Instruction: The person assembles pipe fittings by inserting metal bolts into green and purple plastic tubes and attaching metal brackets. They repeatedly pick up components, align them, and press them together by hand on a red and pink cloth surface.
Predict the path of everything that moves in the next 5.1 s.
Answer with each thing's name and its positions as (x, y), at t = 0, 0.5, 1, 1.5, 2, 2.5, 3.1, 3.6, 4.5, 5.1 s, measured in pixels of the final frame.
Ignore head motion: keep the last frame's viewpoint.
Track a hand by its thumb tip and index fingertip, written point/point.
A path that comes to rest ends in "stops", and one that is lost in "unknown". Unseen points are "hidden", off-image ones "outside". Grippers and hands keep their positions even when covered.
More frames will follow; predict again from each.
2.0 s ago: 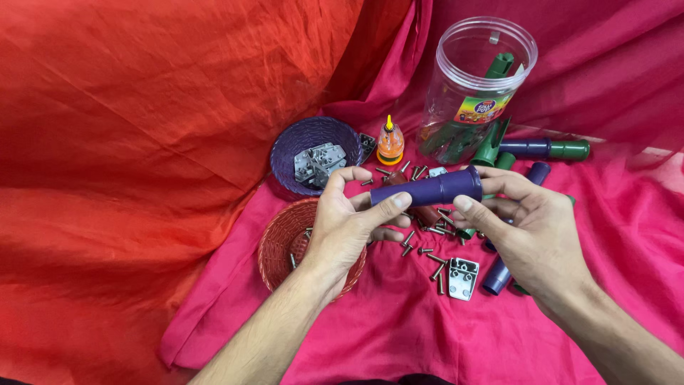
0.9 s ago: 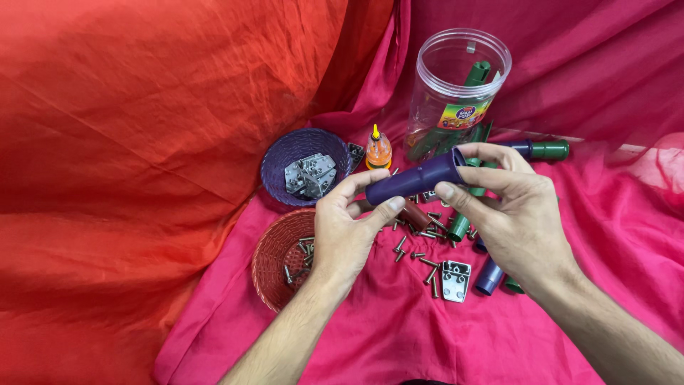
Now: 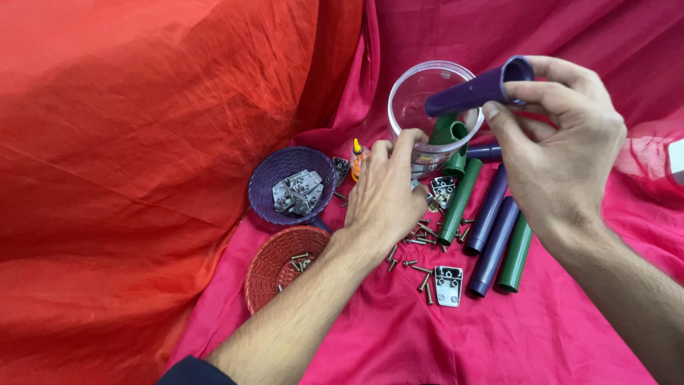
purple flanged tube: (479, 90) (441, 165) (439, 151) (420, 141) (403, 132) stops
clear plastic jar: (431, 120) (448, 139) (460, 129) (432, 94) (427, 109) stops
red woven basket of bolts: (294, 271) (294, 271) (294, 271) (294, 271) (294, 271) (296, 278) (298, 286) (288, 288) (263, 290) (263, 290)
purple flanged tube: (322, 226) (322, 226) (322, 226) (322, 226) (322, 226) (322, 226) (322, 226) (322, 226) (322, 226) (327, 250)
left hand: (416, 193)/(419, 138) (437, 204)/(405, 136) (444, 189)/(422, 123) (433, 133)/(415, 78) (376, 230)/(383, 214) (321, 290)/(304, 251) (303, 281)/(304, 255) (253, 281)/(237, 259) (345, 287)/(358, 252) (335, 273)/(350, 247)
right hand: (495, 106)/(503, 91) (461, 175)/(454, 156) (457, 205)/(445, 157) (449, 217)/(445, 190) (418, 268)/(414, 250) (404, 287)/(398, 265) (400, 285)/(396, 269) (407, 266)/(404, 249) (381, 300)/(367, 252) (371, 273)/(370, 265)

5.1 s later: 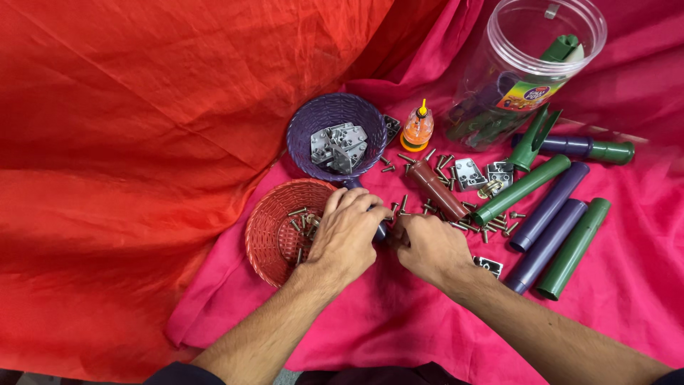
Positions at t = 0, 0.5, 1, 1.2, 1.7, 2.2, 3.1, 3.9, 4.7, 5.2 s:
purple flanged tube: (366, 211) (367, 216) (339, 199) stops
reddish-brown tube: (438, 191) (438, 191) (438, 191) (424, 191) (419, 197) (411, 201) (416, 203) (412, 211) (411, 226) (411, 226)
long green tube: (520, 190) (520, 190) (520, 190) (520, 190) (507, 193) (480, 216) (446, 230) (434, 238) stops
grey metal bracket: (469, 174) (469, 174) (469, 174) (469, 174) (469, 174) (469, 174) (469, 174) (469, 174) (469, 174) (440, 191)
long purple tube: (549, 206) (549, 206) (549, 206) (549, 206) (549, 206) (549, 206) (549, 206) (553, 201) (513, 198) (522, 200)
left hand: (364, 236)/(386, 213) (364, 226)/(380, 212) (392, 241)/(400, 209) (385, 240)/(406, 203) (392, 225)/(401, 197) (391, 229)/(419, 200) (397, 227)/(421, 196) (400, 240)/(419, 215) (406, 237)/(424, 213) (393, 231)/(419, 197)
right hand: (401, 244)/(399, 235) (415, 256)/(401, 238) (405, 246)/(401, 224) (428, 225)/(422, 210) (438, 239)/(442, 220) (459, 218)/(460, 197) (470, 237)/(450, 224) (483, 247)/(510, 209) (483, 233)/(517, 196) (452, 234)/(438, 194)

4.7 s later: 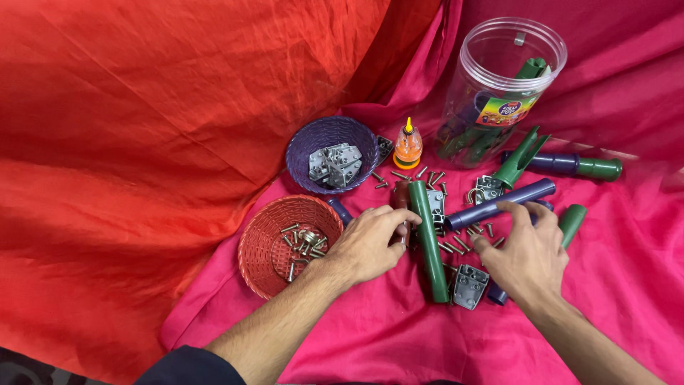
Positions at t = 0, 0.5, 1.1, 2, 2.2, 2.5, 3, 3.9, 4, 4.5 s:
grey metal bracket: (435, 207) (434, 200) (440, 193) (396, 218) (404, 218) (413, 223) (407, 237) (393, 213) stops
left hand: (400, 244)/(417, 220) (388, 239)/(411, 205) (364, 218)/(372, 189) (399, 221)/(402, 197) (397, 225)/(396, 201) (403, 226)/(390, 199) (394, 228)/(392, 201) (399, 226)/(400, 191) stops
right hand: (476, 241)/(507, 205) (446, 243)/(432, 205) (441, 216)/(440, 194) (409, 224)/(404, 218) (414, 227)/(407, 222) (414, 229)/(406, 228) (414, 232)/(411, 219) (407, 212)/(406, 191) (404, 213)/(403, 190) (412, 215)/(417, 202)

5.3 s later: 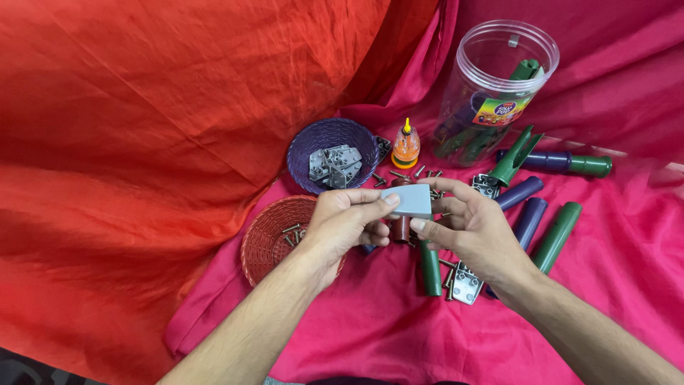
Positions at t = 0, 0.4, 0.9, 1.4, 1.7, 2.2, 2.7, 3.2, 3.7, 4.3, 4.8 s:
reddish-brown tube: (400, 217) (400, 217) (400, 217) (400, 217) (400, 217) (399, 193) (410, 190) (401, 204) (393, 191) (380, 201) (420, 232)
long green tube: (427, 240) (427, 240) (427, 240) (427, 240) (427, 240) (425, 233) (415, 236) (423, 224) (449, 199) (476, 246) (478, 281)
grey metal bracket: (407, 201) (407, 208) (360, 164) (320, 146) stops
left hand: (393, 198)/(398, 198) (400, 202)/(402, 207) (348, 172)/(354, 182) (333, 170)/(333, 161) (372, 198)/(376, 189) (414, 234)/(408, 201) (415, 225)/(416, 206) (415, 224)/(416, 200) (393, 195)/(382, 183) (397, 225)/(367, 182) (426, 204)/(427, 202)
right hand: (414, 222)/(417, 183) (428, 191)/(421, 229) (422, 211)/(427, 202) (429, 220)/(428, 211) (426, 227)/(426, 224) (420, 234)/(428, 217) (419, 224)/(437, 212) (421, 219)/(419, 207) (474, 184)/(498, 160) (507, 174)/(495, 183) (439, 193)/(444, 202)

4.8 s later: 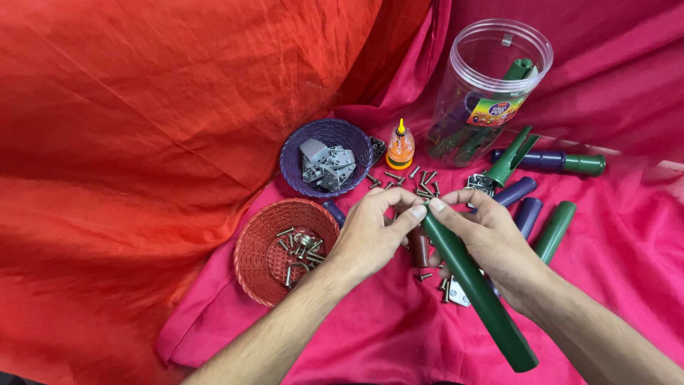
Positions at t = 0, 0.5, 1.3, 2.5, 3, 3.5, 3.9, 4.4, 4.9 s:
long green tube: (477, 287) (442, 233) (437, 206) (440, 197) (439, 185) (430, 190) (437, 202) (441, 195) (439, 202)
left hand: (423, 209)/(424, 207) (375, 186)/(378, 190) (359, 192)/(365, 201) (364, 233)/(375, 235) (353, 197)/(347, 202) (349, 183)/(363, 194) (352, 199)/(363, 194) (354, 199)/(361, 202) (364, 196)/(377, 201)
right hand: (436, 198)/(440, 206) (437, 220)/(433, 220) (481, 193)/(472, 190) (473, 185)/(492, 166) (499, 185)/(510, 171) (484, 188)/(467, 207) (491, 185)/(489, 194) (492, 175)/(487, 179) (481, 187)/(469, 198)

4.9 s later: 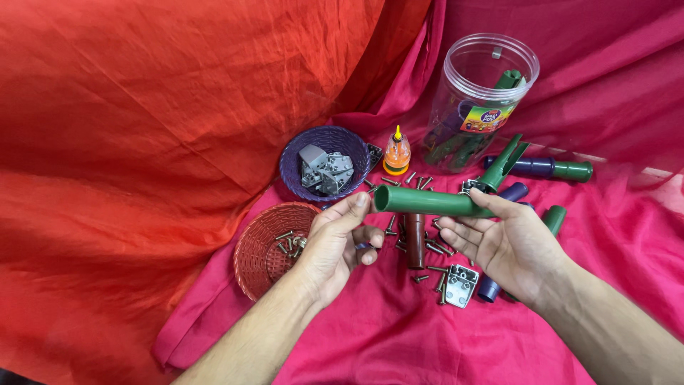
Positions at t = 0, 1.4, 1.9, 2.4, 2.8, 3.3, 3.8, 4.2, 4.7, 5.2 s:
purple flanged tube: (358, 242) (358, 242) (358, 242) (358, 242) (356, 217) (411, 236) (420, 203) (415, 197) (402, 204) (393, 218)
reddish-brown tube: (415, 237) (415, 237) (415, 237) (424, 226) (420, 228) (419, 243) stops
long green tube: (436, 203) (455, 91) stops
left hand: (363, 198)/(375, 204) (377, 198)/(380, 191) (399, 236)/(378, 207) (388, 268)/(397, 224) (389, 245)/(402, 238) (380, 225)/(383, 197) (364, 207)/(362, 168) (355, 204)/(355, 166) (346, 203)/(347, 182) (347, 211)/(354, 202)
right hand: (476, 189)/(464, 200) (531, 68)/(572, 18) (407, 245)/(421, 200) (419, 287)/(410, 222) (426, 284)/(407, 233) (414, 266)/(413, 230) (448, 211)/(447, 187) (457, 210)/(456, 168) (445, 215)/(442, 201) (431, 234)/(435, 197)

